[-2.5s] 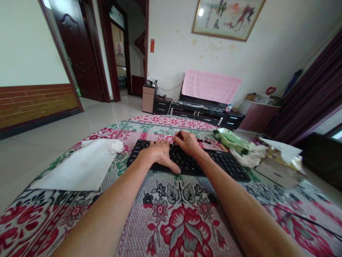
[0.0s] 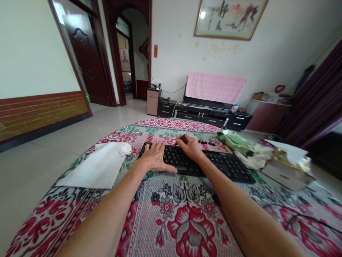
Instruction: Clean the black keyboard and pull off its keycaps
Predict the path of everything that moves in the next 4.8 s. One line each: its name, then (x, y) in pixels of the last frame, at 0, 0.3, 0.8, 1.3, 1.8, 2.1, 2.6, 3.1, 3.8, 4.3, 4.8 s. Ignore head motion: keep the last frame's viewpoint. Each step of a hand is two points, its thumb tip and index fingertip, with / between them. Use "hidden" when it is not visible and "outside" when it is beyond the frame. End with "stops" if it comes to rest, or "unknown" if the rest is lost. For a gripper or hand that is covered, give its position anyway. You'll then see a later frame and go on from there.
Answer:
black-handled wire keycap puller: (181, 137) (179, 138) (179, 137) (178, 138) (176, 136) (179, 135) (178, 136) (177, 137) (180, 133) (189, 132) (185, 132)
black keycap: hidden hidden hidden hidden hidden hidden hidden hidden (175, 141) (184, 139) (183, 141)
right hand: (177, 140)/(177, 141) (175, 142)/(175, 143) (175, 140)/(176, 141) (175, 141)/(175, 142) (173, 140)/(173, 141) (176, 138)/(176, 140) (175, 139)/(175, 141) (173, 140)/(174, 142) (174, 137)/(176, 141) (185, 132)/(185, 134) (182, 134)/(183, 135)

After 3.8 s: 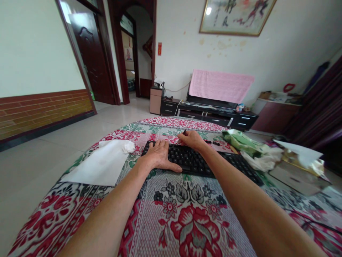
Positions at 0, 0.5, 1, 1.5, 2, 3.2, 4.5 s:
black-handled wire keycap puller: (184, 132) (193, 131) (189, 131) (181, 131) (167, 133) (168, 134) (177, 128)
black keycap: (179, 140) (188, 139) (186, 140) hidden hidden (196, 142) (196, 142)
black keycap: hidden hidden hidden hidden hidden (170, 144) (179, 138)
left hand: (181, 171)/(172, 141) (180, 171)/(172, 141) (181, 171)/(171, 141) (176, 153)/(172, 137) (175, 140)/(174, 143) (170, 141)/(172, 138) (179, 135)/(180, 132)
right hand: (178, 136)/(179, 140) (189, 131)/(189, 133) (186, 133)/(186, 134) (177, 134)/(176, 133) (173, 142)/(168, 133) (188, 150)/(186, 151) (187, 151)/(187, 152)

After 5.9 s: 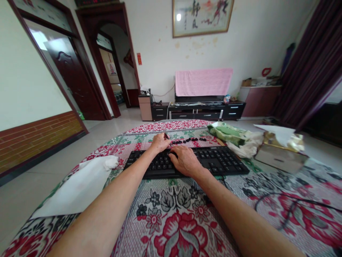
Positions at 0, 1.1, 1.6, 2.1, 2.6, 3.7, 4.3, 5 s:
black-handled wire keycap puller: (166, 136) (148, 133) (144, 139) (143, 137) (153, 130) (158, 133) (157, 139) (157, 138)
black keycap: hidden hidden (148, 150) (148, 149) (158, 141) (164, 142) stops
left hand: (169, 141)/(169, 138) (153, 140)/(154, 136) (148, 146)/(149, 143) (149, 144)/(149, 142) (156, 137)/(156, 134) (161, 138)/(162, 134) (159, 137)/(160, 138) (159, 137)/(158, 136)

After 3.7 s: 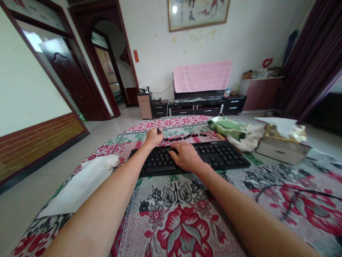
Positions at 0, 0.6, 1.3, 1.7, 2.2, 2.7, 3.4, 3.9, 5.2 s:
black-handled wire keycap puller: (158, 131) (157, 136) (157, 136) (156, 132) (155, 132) (135, 129) (141, 137) (138, 136) (137, 133)
left hand: (161, 136)/(162, 132) (159, 135)/(160, 135) (159, 134)/(158, 134) (163, 136)/(162, 136) (161, 135)/(161, 135) (143, 134)/(143, 131) (146, 143)/(146, 141) (145, 141)/(145, 141) (146, 141)/(145, 137)

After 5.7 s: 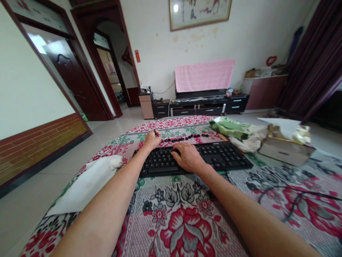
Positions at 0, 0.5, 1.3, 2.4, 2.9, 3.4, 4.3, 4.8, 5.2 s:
black-handled wire keycap puller: (156, 132) (156, 132) (134, 140) (139, 131) (152, 133) (153, 134) (149, 133) (132, 135) (152, 136)
black keycap: hidden hidden (143, 150) (149, 143) (159, 141) (160, 141) (160, 141) (160, 141) hidden
left hand: (160, 139)/(160, 136) (160, 137)/(160, 134) (142, 147)/(142, 143) (148, 138)/(148, 137) (156, 138)/(156, 136) (157, 139)/(157, 136) (156, 138)/(155, 136) (141, 141)/(141, 139) (160, 141)/(159, 138)

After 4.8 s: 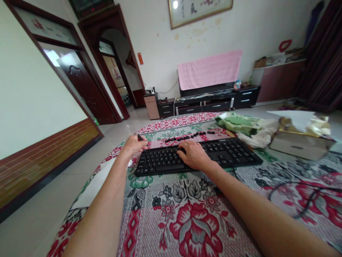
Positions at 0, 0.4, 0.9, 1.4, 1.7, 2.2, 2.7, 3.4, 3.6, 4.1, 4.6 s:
black-handled wire keycap puller: (139, 136) (158, 136) (160, 136) (150, 132) (138, 140) (135, 141) (137, 139) (136, 137) (138, 134) (154, 134) (145, 131)
black keycap: hidden hidden hidden hidden hidden hidden hidden (142, 150) (145, 145) (160, 141) (160, 142)
left hand: (148, 142)/(147, 140) (165, 140)/(164, 137) (165, 141)/(165, 138) (159, 137)/(158, 135) (146, 146)/(146, 144) (141, 147)/(141, 145) (143, 147)/(143, 146) (144, 146)/(143, 146) (146, 141)/(145, 141) (159, 138)/(159, 136) (152, 135)/(152, 134)

